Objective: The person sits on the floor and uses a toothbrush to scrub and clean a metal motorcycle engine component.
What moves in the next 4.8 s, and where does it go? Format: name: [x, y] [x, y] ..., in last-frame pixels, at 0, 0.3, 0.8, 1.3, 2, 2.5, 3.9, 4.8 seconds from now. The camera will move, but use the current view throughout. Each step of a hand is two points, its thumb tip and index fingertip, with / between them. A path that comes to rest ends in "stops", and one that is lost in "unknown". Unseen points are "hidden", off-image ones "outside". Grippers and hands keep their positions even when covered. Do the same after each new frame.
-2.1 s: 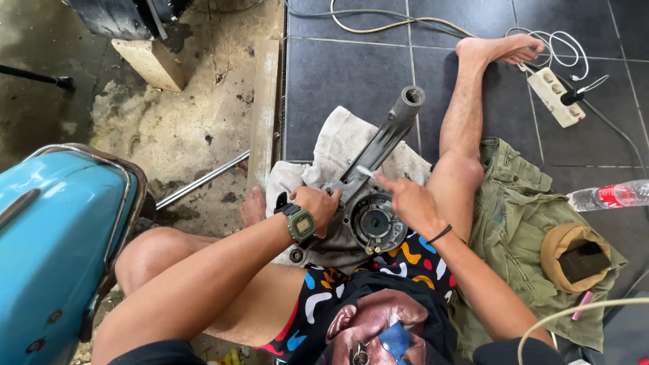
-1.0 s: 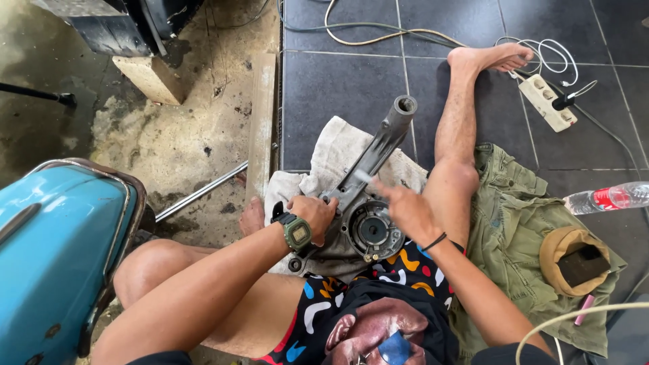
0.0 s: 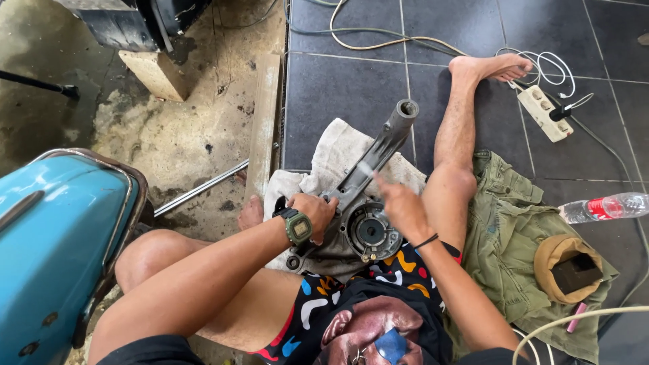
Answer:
white and blue toothbrush: [376, 176] [369, 181] [381, 169] [384, 166] [367, 185] [371, 182] [372, 186] [372, 187]
right hand: [388, 194]/[374, 183] [385, 195]/[366, 184] [393, 184]/[380, 183] [395, 181]/[380, 171] [385, 197]/[371, 198] [385, 196]/[374, 198] [386, 202]/[374, 197] [391, 199]/[374, 191]

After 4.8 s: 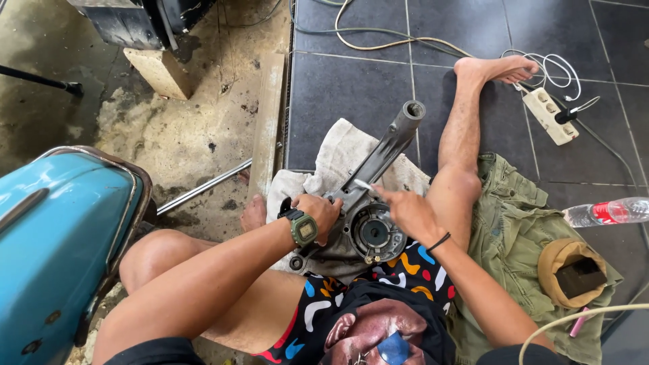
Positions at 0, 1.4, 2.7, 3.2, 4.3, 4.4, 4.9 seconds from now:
white and blue toothbrush: [375, 190] [375, 189] [388, 177] [381, 184] [377, 187] [390, 173] [385, 181]
right hand: [394, 202]/[377, 194] [391, 198]/[377, 189] [400, 189]/[389, 175] [394, 193]/[385, 186] [393, 198]/[382, 191] [401, 185]/[391, 171] [397, 190]/[386, 179]

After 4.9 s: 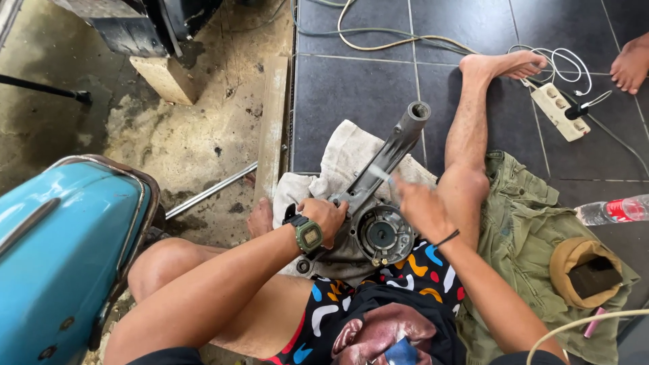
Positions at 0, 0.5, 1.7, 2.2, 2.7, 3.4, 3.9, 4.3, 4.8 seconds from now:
white and blue toothbrush: [391, 180] [380, 192] [390, 184] [398, 178] [387, 187] [396, 176] [383, 197] [397, 180] [382, 202]
right hand: [403, 189]/[392, 178] [397, 199]/[384, 193] [401, 193]/[390, 184] [407, 186]/[396, 174] [403, 197]/[393, 196] [407, 187]/[396, 174] [396, 206]/[385, 197] [405, 189]/[396, 178] [392, 207]/[383, 200]

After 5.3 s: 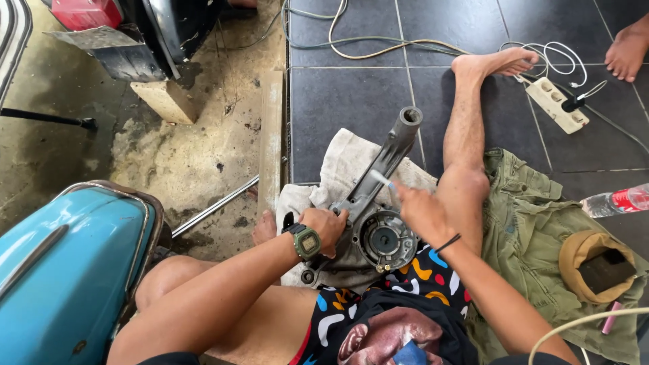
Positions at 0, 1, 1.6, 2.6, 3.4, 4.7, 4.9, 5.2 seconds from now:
white and blue toothbrush: [390, 186] [378, 204] [379, 200] [381, 198] [380, 198] [395, 181] [400, 179] [405, 178]
right hand: [405, 195]/[395, 187] [392, 209]/[382, 202] [392, 208]/[382, 203] [400, 209]/[386, 198] [397, 208]/[384, 203] [409, 191]/[398, 180] [412, 188]/[402, 178] [418, 189]/[406, 174]

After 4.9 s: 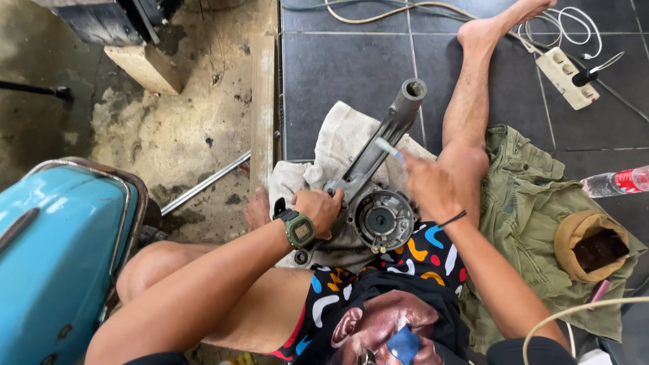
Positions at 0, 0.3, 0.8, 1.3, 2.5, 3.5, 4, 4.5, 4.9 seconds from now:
white and blue toothbrush: [399, 156] [404, 155] [387, 166] [387, 179] [406, 163] [404, 168] [393, 176] [406, 158] [395, 164]
left hand: [331, 230]/[338, 188] [332, 231]/[338, 187] [332, 232]/[337, 187] [334, 232]/[339, 186] [331, 233]/[337, 187] [326, 231]/[332, 185] [325, 231]/[331, 185] [327, 226]/[330, 182] [336, 218]/[331, 179]
right hand: [411, 165]/[400, 155] [416, 166]/[405, 150] [403, 175]/[390, 165] [398, 187]/[388, 178] [415, 175]/[404, 159] [413, 181]/[400, 164] [405, 185]/[392, 175] [410, 165]/[400, 144] [403, 176]/[394, 173]

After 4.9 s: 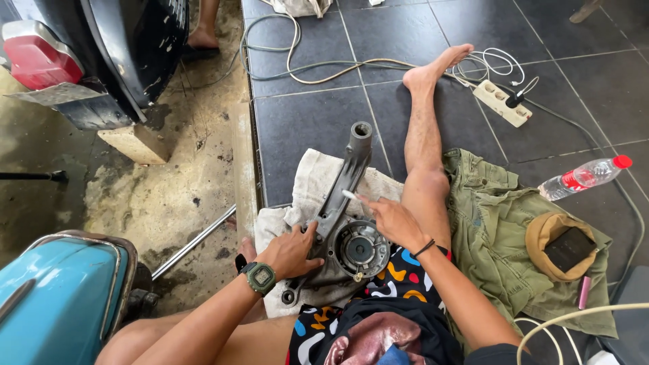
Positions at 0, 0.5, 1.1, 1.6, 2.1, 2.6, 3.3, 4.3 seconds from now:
white and blue toothbrush: [365, 202] [357, 217] [366, 194] [369, 196] [384, 188] [384, 188] [362, 202] [380, 183]
right hand: [374, 211]/[366, 210] [374, 221]/[353, 217] [372, 200]/[362, 192] [360, 192]/[367, 197] [368, 186]/[379, 189] [367, 189]/[382, 191] [345, 207]/[360, 203] [361, 187]/[377, 184]

